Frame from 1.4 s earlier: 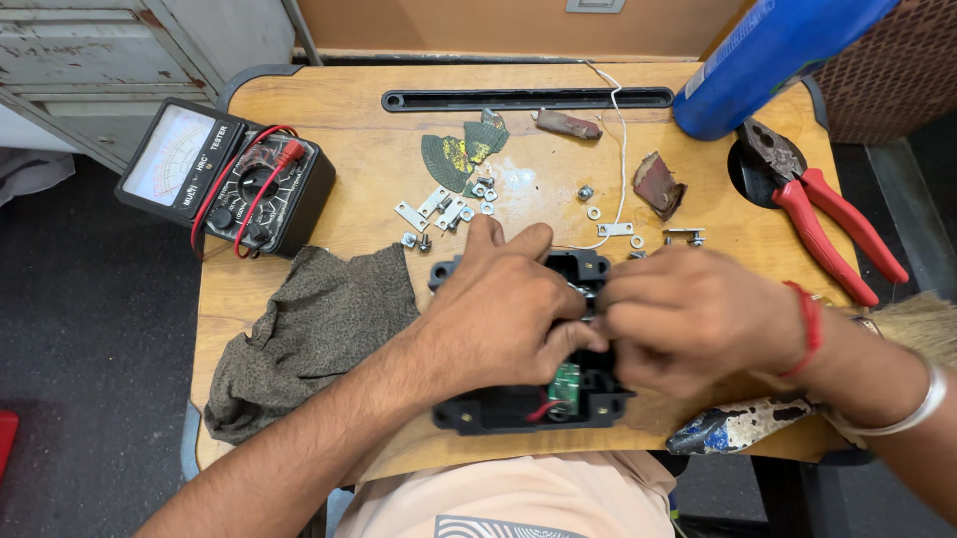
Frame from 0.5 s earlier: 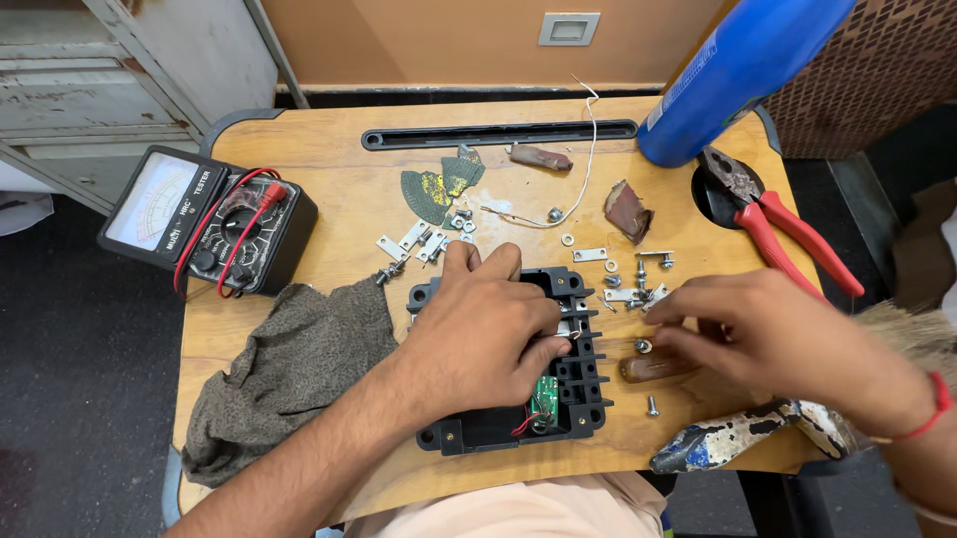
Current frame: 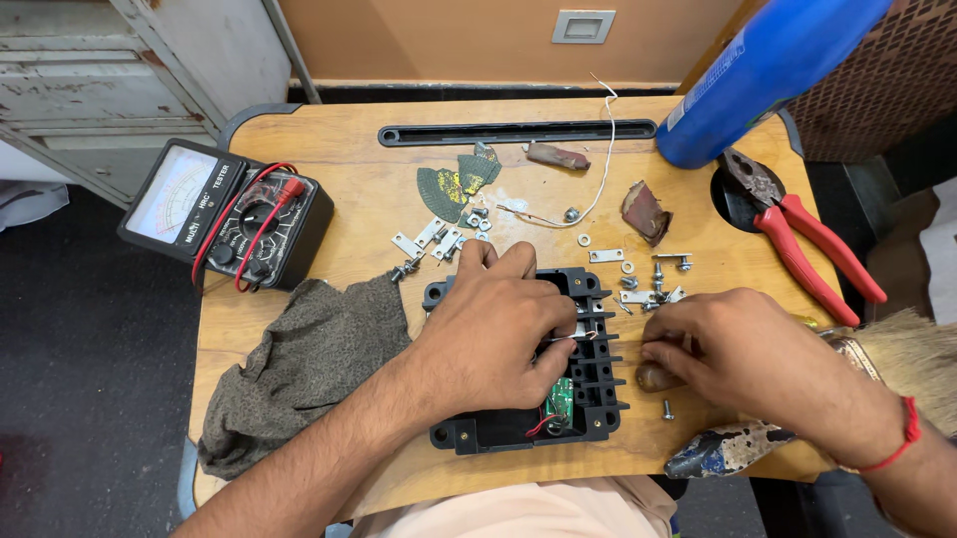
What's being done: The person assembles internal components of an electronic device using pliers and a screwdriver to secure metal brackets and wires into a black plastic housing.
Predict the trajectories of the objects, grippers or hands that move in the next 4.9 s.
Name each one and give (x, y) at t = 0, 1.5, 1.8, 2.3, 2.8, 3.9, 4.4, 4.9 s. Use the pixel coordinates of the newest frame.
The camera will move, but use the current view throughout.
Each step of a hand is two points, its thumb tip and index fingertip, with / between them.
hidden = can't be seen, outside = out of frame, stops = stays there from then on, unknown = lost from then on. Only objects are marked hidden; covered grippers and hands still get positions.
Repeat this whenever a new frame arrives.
red-handled pliers: (783, 218) (814, 220) (751, 342) (687, 353) (683, 360) (673, 348) (669, 348) (673, 313)
left hand: (557, 354)/(553, 338) (549, 352)/(550, 344) (548, 351)/(540, 340) (546, 350)/(537, 340) (550, 336)/(539, 328) (542, 335)/(533, 317) (545, 341)/(533, 319) (543, 344)/(539, 317)
right hand: (645, 356)/(652, 347) (823, 252)/(846, 223) (769, 377)/(775, 299) (688, 396)/(722, 320) (703, 399)/(734, 333) (701, 375)/(730, 344) (698, 374)/(714, 357) (700, 301)/(709, 284)

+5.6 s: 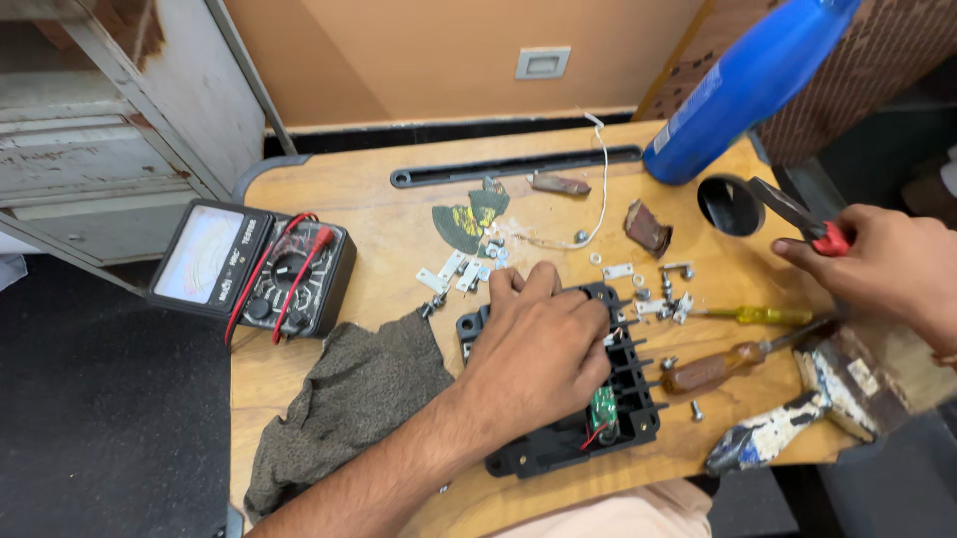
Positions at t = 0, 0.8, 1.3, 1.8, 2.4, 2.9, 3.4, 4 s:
red-handled pliers: (822, 235) (766, 206) stops
short silver screw with washer: (668, 363) (668, 363) (659, 354) (649, 344) (627, 346) stops
left hand: (589, 352)/(582, 344) (598, 349)/(591, 341) (598, 352)/(592, 342) (598, 352)/(589, 345) (609, 368)/(599, 342) (621, 357)/(603, 343) stops
right hand: (784, 253)/(841, 257) (700, 346)/(713, 332) (663, 374)/(672, 355) (660, 341)/(650, 338) (637, 354)/(647, 332) (643, 350)/(671, 334) (644, 362)/(644, 333) (643, 366)/(642, 334)

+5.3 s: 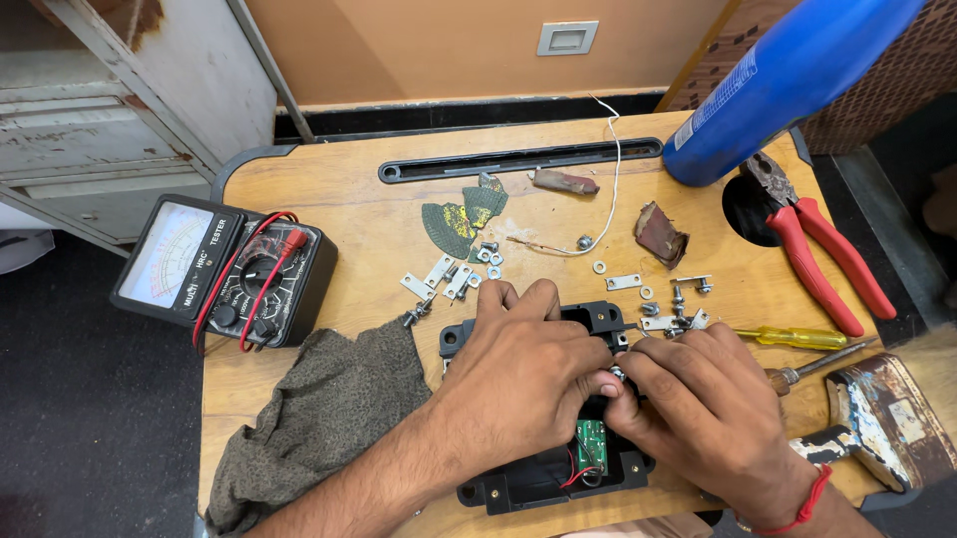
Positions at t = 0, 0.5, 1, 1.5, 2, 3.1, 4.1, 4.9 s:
red-handled pliers: (794, 218) (794, 218) (794, 218) (805, 227) (874, 275) (730, 396) (719, 403) (710, 406)
right hand: (610, 378)/(625, 357) (626, 389)/(629, 358) (821, 269)/(876, 216) (791, 267)/(838, 215) (874, 301)/(888, 267) (764, 405)/(780, 337) (740, 430)/(753, 370) (741, 442)/(752, 356)

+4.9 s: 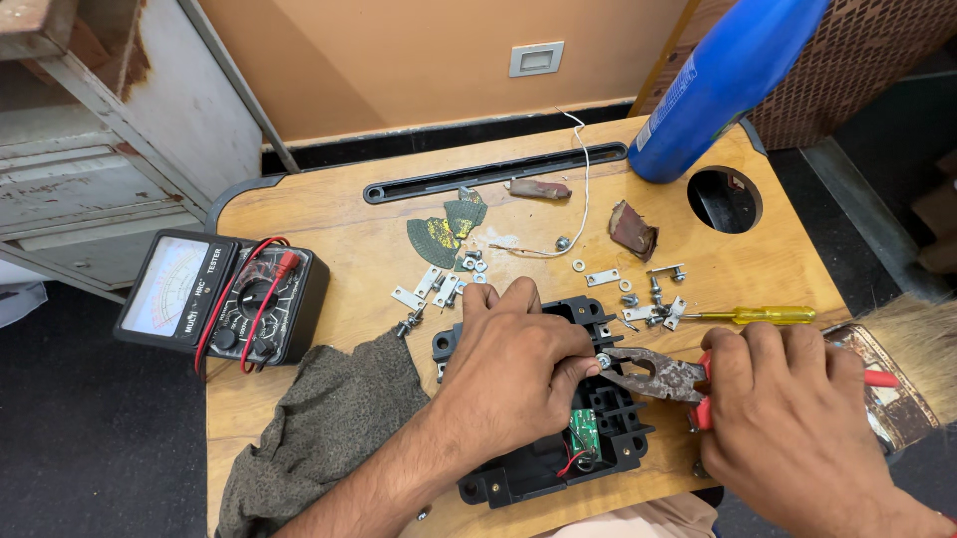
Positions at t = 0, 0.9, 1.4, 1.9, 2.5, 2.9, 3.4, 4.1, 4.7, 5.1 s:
right hand: (731, 417)/(733, 334) (726, 433)/(729, 368) (731, 413)/(727, 355) (726, 432)/(735, 357) (726, 428)/(735, 372) (720, 423)/(723, 375) (737, 415)/(738, 371) (725, 417)/(730, 354) (726, 416)/(730, 362) (728, 417)/(737, 366)

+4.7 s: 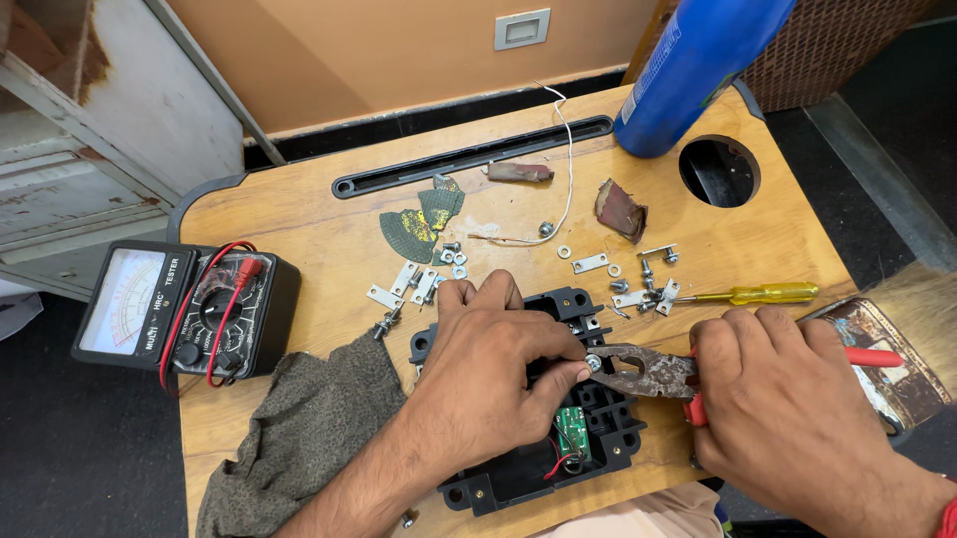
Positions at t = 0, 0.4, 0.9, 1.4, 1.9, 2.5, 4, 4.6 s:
red-handled pliers: (689, 377) (691, 376) (693, 374) (759, 368) (802, 288) (853, 173) (757, 173) (757, 173)
left hand: (579, 379)/(572, 372) (580, 378)/(572, 367) (587, 380)/(579, 369) (582, 375)/(572, 363) (590, 376)/(583, 359) (593, 375)/(584, 361) (565, 372)/(550, 366) (565, 372)/(548, 365)
right hand: (718, 404)/(721, 348) (720, 405)/(729, 352) (721, 391)/(727, 346) (768, 394)/(775, 325) (796, 320)/(801, 255) (805, 204)/(852, 167) (601, 323)/(605, 329) (622, 342)/(621, 334)

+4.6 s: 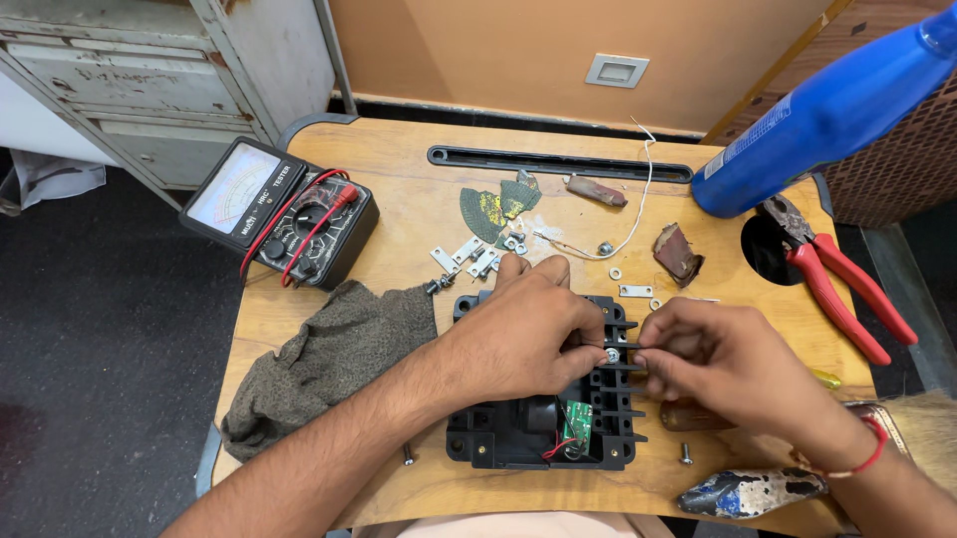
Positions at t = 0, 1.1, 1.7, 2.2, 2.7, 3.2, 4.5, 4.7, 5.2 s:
yellow-handled screwdriver: (822, 380) (783, 374) (808, 367) (713, 369) (700, 362) (719, 347) (822, 384) hidden hidden
left hand: (597, 369)/(581, 359) (597, 368)/(583, 363) (598, 367)/(584, 355) (598, 365)/(584, 357) (598, 368)/(585, 356) (597, 364)/(582, 356) (570, 361)/(596, 327) (559, 363)/(585, 322) (551, 369)/(583, 323)
right hand: (647, 364)/(647, 358) (769, 379)/(742, 361) (818, 375)/(797, 350) (734, 431)/(687, 346) (683, 426)/(664, 343) (738, 411)/(703, 331) (610, 364)/(617, 368) (611, 360)/(648, 334) (602, 356)/(608, 329)

